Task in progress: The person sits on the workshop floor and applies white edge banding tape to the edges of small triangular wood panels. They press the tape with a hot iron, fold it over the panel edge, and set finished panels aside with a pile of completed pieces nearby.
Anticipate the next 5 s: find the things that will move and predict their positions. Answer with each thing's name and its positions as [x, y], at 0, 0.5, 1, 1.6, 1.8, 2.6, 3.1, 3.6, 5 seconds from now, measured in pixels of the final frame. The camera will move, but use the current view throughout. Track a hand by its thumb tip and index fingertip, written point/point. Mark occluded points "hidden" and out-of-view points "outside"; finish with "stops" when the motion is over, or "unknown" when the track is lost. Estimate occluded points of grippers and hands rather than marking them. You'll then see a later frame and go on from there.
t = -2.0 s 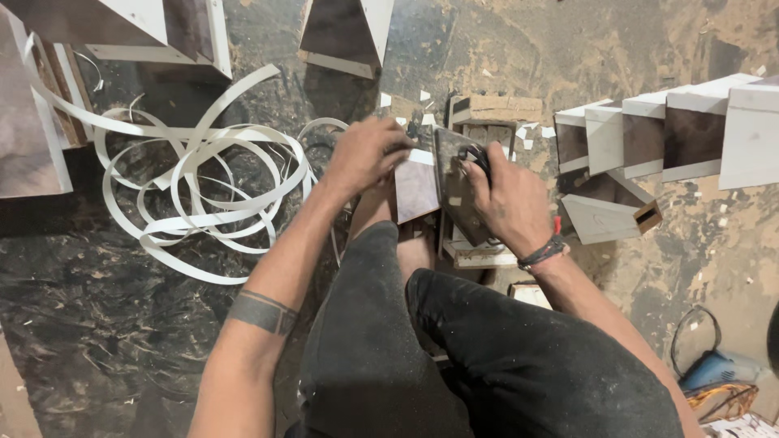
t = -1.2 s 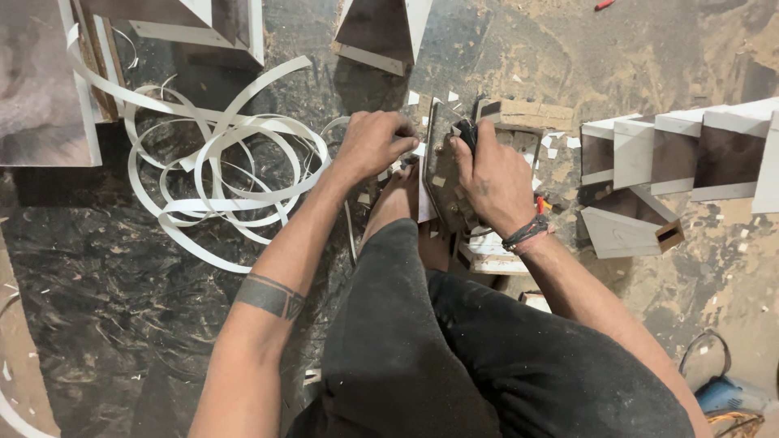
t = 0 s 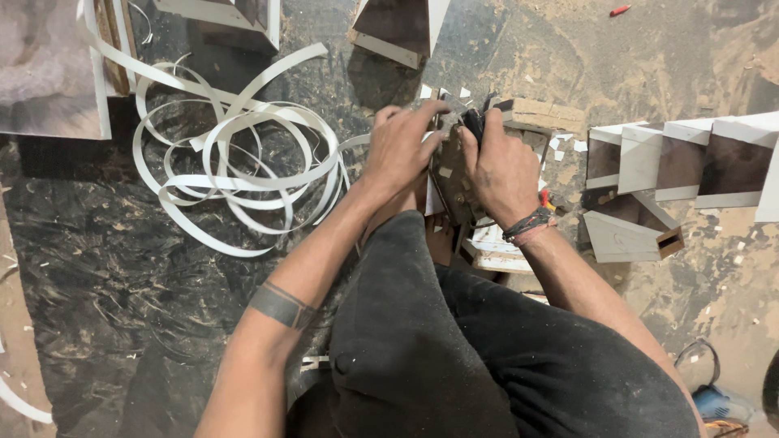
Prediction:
clothes iron with black handle: [458, 158] [477, 157] [501, 171] [613, 155] [609, 163] [759, 174] [621, 297] [691, 296] [691, 296]
coil of white edge banding tape: [235, 158] [221, 170] [240, 160] stops
tapered laminated wood panel piece: [432, 191] [432, 191] [432, 191] [432, 191] [432, 191] [457, 175] [473, 176] [476, 177] [458, 180]
left hand: [442, 133]/[445, 107] [372, 154]/[376, 123] [414, 199]/[416, 182] [412, 194]/[417, 172] [436, 201]/[435, 183] [436, 140]/[443, 119] [444, 150]/[451, 135] [448, 150]/[452, 130] [439, 145]/[439, 139]
right hand: [462, 130]/[488, 120] [462, 133]/[488, 128] [466, 136]/[490, 132] [462, 143]/[486, 125] [466, 142]/[481, 130] [520, 168]/[525, 147] [594, 303]/[598, 299] [567, 233]/[576, 215] [459, 116]/[464, 130]

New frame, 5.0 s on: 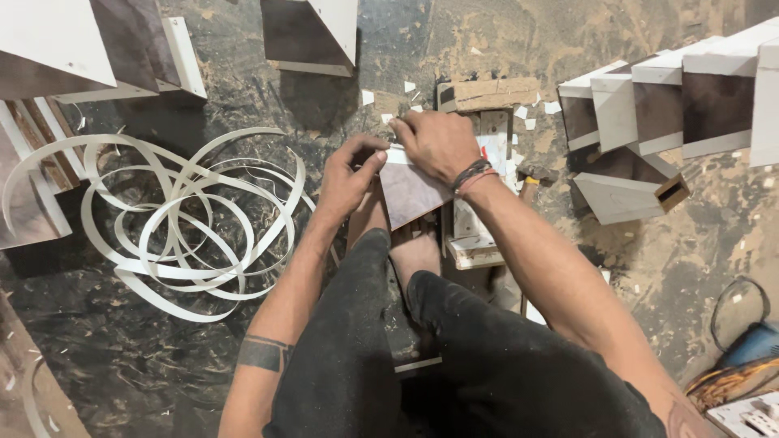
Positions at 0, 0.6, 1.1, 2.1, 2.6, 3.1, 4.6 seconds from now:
tapered laminated wood panel piece: [411, 189] [421, 183] [440, 183] [443, 182] [420, 184] [406, 181] [419, 182]
left hand: [383, 157]/[383, 149] [385, 154]/[385, 147] [428, 181]/[431, 147] [436, 175]/[449, 148] [401, 155]/[402, 144] [385, 143]/[392, 140] [381, 146]/[388, 139]
right hand: [393, 123]/[407, 133] [431, 98]/[423, 137] [486, 156]/[483, 150] [462, 156]/[459, 157] [463, 158]/[469, 159] [416, 145]/[425, 119] [452, 144]/[448, 142]

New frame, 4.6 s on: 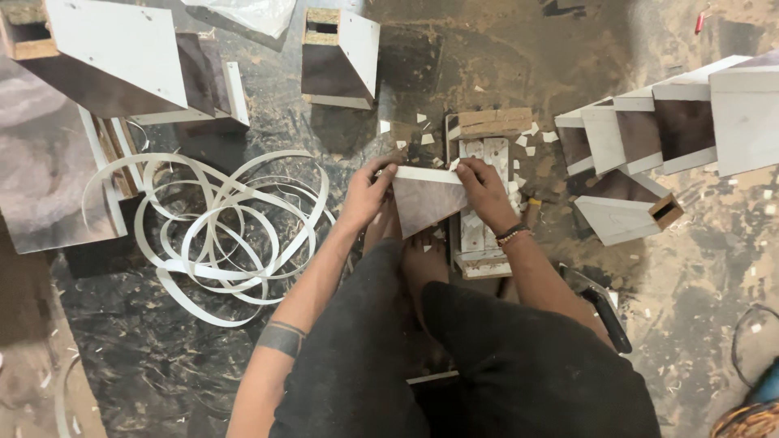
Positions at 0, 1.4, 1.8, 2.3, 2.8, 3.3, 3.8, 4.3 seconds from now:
coil of white edge banding tape: [228, 236] [221, 238] [218, 232] [228, 208] [144, 271] [182, 256] [188, 259] [189, 262]
left hand: [395, 166]/[401, 161] [329, 181]/[289, 169] [344, 181]/[343, 168] [356, 216]/[349, 202] [96, 251]/[102, 238] [424, 240]/[433, 208] [417, 231]/[416, 222] [409, 235]/[414, 225]
right hand: [457, 165]/[454, 165] [475, 161]/[473, 154] [520, 178]/[501, 190] [454, 189]/[452, 188] [438, 201]/[432, 196] [459, 208]/[454, 202] [472, 193]/[480, 180] [468, 197]/[471, 184]

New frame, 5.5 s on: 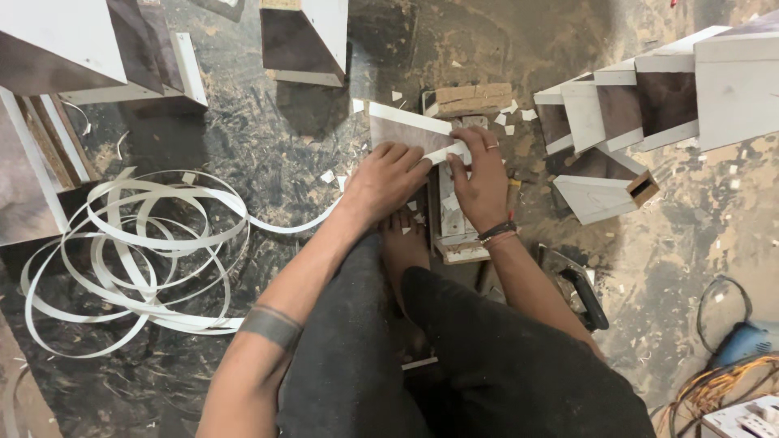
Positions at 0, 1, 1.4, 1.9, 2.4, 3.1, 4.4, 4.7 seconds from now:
coil of white edge banding tape: [140, 255] [145, 259] [134, 259] [133, 265] [130, 264] [133, 264] [152, 224] [148, 231]
right hand: [451, 156]/[454, 135] [575, 237]/[567, 237] [549, 244]/[547, 244] [503, 227]/[497, 232] [494, 227]/[488, 229] [388, 233]/[391, 200] [381, 213]/[381, 184] [392, 161]/[392, 131]

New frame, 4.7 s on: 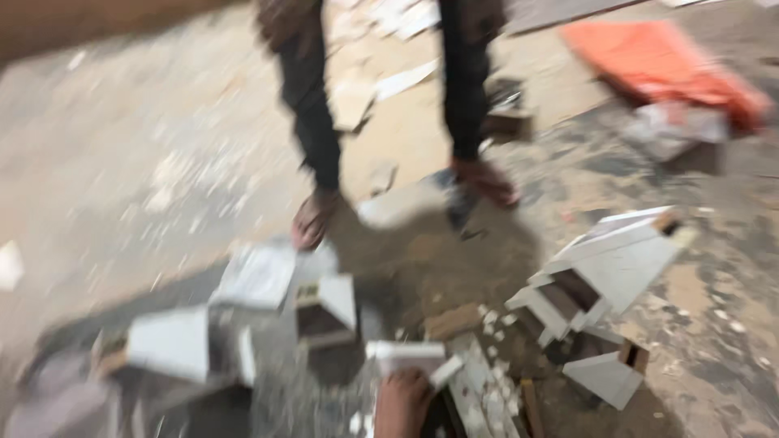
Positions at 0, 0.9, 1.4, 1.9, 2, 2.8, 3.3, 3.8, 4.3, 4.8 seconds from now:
clothes iron with black handle: outside outside outside [499, 405] [474, 398] [432, 395] [437, 397] [426, 401] [395, 413] [389, 416]
left hand: [434, 394]/[429, 385] [431, 392]/[427, 385] [434, 391]/[429, 388] [432, 392]/[431, 390] [430, 393]/[431, 391] [411, 408]/[411, 402] [411, 410]/[400, 408] [411, 412]/[399, 405] [391, 416]/[389, 408] [396, 414]/[392, 417]
right hand: [413, 397]/[407, 368] outside/[425, 429] outside [525, 394]/[531, 388] [496, 385]/[505, 374] [447, 380]/[462, 369] [452, 379]/[464, 366] [441, 384]/[453, 367] [408, 395]/[426, 381] [405, 394]/[427, 383]

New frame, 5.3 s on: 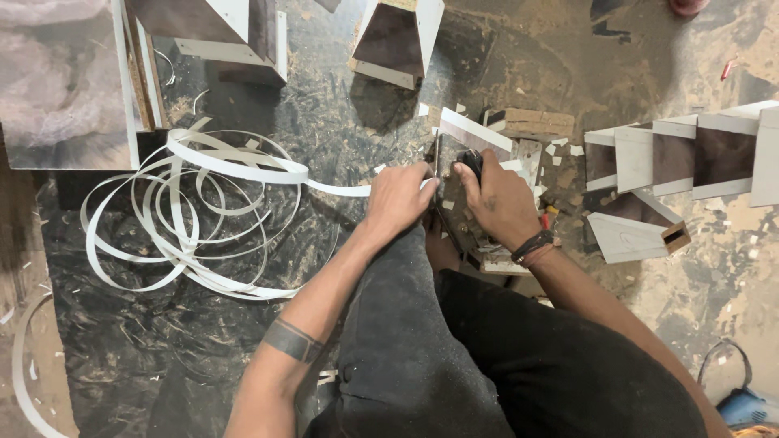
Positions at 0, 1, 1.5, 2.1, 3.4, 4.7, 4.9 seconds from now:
clothes iron with black handle: [459, 183] [476, 181] [498, 182] [586, 226] [621, 290] stops
left hand: [435, 180]/[425, 177] [428, 189]/[427, 173] [433, 191]/[433, 181] [444, 186]/[437, 179] [443, 187]/[442, 175] [446, 192]/[464, 165] [460, 204]/[483, 168]
right hand: [458, 168]/[482, 166] [463, 167]/[480, 166] [488, 173]/[506, 162] [570, 221]/[577, 229] [506, 173]/[507, 152] [466, 203]/[496, 155] [461, 208]/[496, 158]

